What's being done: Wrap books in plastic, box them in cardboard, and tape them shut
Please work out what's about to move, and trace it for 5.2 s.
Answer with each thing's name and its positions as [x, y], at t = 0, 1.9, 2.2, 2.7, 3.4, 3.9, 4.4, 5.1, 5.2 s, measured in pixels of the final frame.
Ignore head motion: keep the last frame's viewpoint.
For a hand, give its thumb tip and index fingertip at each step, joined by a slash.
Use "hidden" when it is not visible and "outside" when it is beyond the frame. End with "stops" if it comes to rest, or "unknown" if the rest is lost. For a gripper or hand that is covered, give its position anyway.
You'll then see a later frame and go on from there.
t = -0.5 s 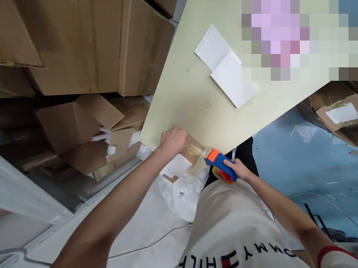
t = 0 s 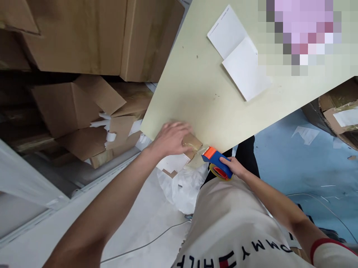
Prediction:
small cardboard parcel: [178, 156] [177, 153] [166, 142] [169, 141] [173, 146] [177, 146] [167, 146] [168, 144] [168, 143]
orange and blue tape dispenser: [218, 164] hidden [198, 113] [226, 143] [184, 122] [229, 158] [193, 124] [212, 159] [206, 165]
left hand: [192, 146]/[194, 132] [155, 137]/[144, 130] [165, 132]/[146, 122] [170, 129]/[161, 123] [178, 137]/[150, 119] [175, 135]/[147, 121] [176, 141]/[154, 130] [179, 139]/[157, 127] [177, 139]/[156, 126]

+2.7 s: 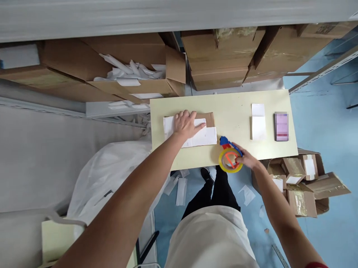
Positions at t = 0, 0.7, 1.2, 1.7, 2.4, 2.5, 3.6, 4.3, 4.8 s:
small cardboard parcel: [191, 130] [190, 135] [191, 137] [180, 133] stops
orange and blue tape dispenser: [230, 156] [216, 126] [222, 170] [217, 131] [208, 164] [198, 168] [205, 161] outside outside
left hand: [204, 123]/[195, 116] [204, 131]/[196, 109] [204, 128]/[194, 108] [199, 132]/[189, 115] [204, 133]/[195, 115] [203, 132]/[194, 115] [195, 183]/[187, 155] outside [161, 72]/[150, 64]
right hand: [233, 159]/[228, 142] [221, 128]/[213, 118] [227, 175]/[223, 155] [219, 129]/[215, 120] [211, 174]/[205, 156] [207, 176]/[200, 160] [198, 202]/[187, 183] outside [232, 94]/[233, 75]

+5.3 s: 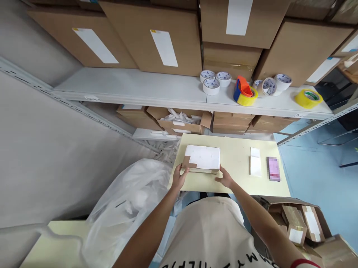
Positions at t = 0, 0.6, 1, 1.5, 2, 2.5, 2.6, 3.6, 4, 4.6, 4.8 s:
small cardboard parcel: [202, 159] [213, 170] [213, 168] [211, 166] stops
white shipping label: [256, 167] [256, 167] [256, 167] [256, 167] [253, 164] [261, 158] [262, 159] [253, 160] [252, 160] [255, 156] [254, 159]
right hand: [215, 178]/[217, 163] [220, 179]/[229, 163] [222, 178]/[227, 164] [239, 173]/[244, 161] [255, 174]/[251, 167] [257, 165]/[256, 164] [258, 164]/[257, 160] [255, 161]/[253, 166] [255, 166]/[253, 160] [258, 162]/[257, 156] [253, 162]/[253, 157]

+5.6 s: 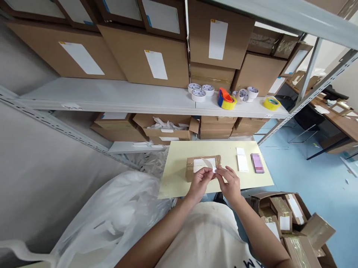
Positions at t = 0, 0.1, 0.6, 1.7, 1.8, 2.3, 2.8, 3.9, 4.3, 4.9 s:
white shipping label: [209, 165] [208, 165] [211, 163] [226, 168] [218, 166] [211, 145] [207, 157] [206, 165] [206, 170] [204, 166]
white label backing paper: hidden hidden hidden [216, 158] [207, 158] [163, 156] hidden hidden hidden hidden
left hand: [213, 171]/[213, 172] [212, 171]/[212, 173] [217, 166]/[216, 169] [224, 169]/[221, 175] [211, 169]/[208, 174] [160, 159]/[157, 161] unknown
right hand: [218, 174]/[213, 173] [217, 174]/[211, 173] [219, 169]/[213, 170] [230, 164]/[230, 168] [228, 161]/[229, 166] [221, 150]/[223, 155] [213, 158]/[213, 164] [218, 165]/[220, 164] [215, 167]/[215, 169] [213, 164]/[212, 164]

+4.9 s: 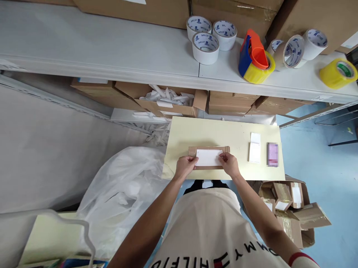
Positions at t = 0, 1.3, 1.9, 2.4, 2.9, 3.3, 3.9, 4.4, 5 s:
small cardboard parcel: [209, 158] [209, 159] [209, 159] [210, 158] [215, 159] [277, 184] [337, 222] [328, 205] hidden
white shipping label: [209, 158] [209, 158] [210, 158] [210, 157] [214, 158] [276, 184] [337, 223] [329, 204] hidden
left hand: [198, 158]/[197, 163] [200, 172]/[202, 154] [193, 170]/[196, 158] [196, 151]/[191, 145] [201, 154]/[199, 151] [269, 170]/[262, 162] [324, 208]/[322, 200] [275, 189]/[268, 180] [199, 207]/[197, 198]
right hand: [219, 158]/[219, 157] [213, 167]/[219, 152] [220, 173]/[224, 161] [223, 159]/[231, 153] [235, 163]/[235, 155] [306, 204]/[297, 195] [334, 245]/[337, 249] [298, 207]/[298, 201] [220, 198]/[219, 186]

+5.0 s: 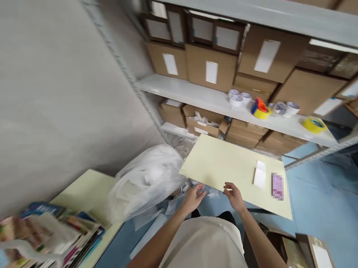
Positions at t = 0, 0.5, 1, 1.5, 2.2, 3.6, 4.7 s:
light blue illustrated book: hidden outside outside outside outside [206, 183] [210, 161]
left hand: [206, 193]/[205, 188] [159, 203]/[160, 199] outside outside outside [195, 189]/[197, 190] [199, 164]/[199, 168]
right hand: [223, 189]/[224, 185] [175, 189]/[178, 187] [121, 224]/[124, 221] outside outside [216, 170]/[217, 167] [220, 153]/[220, 148]

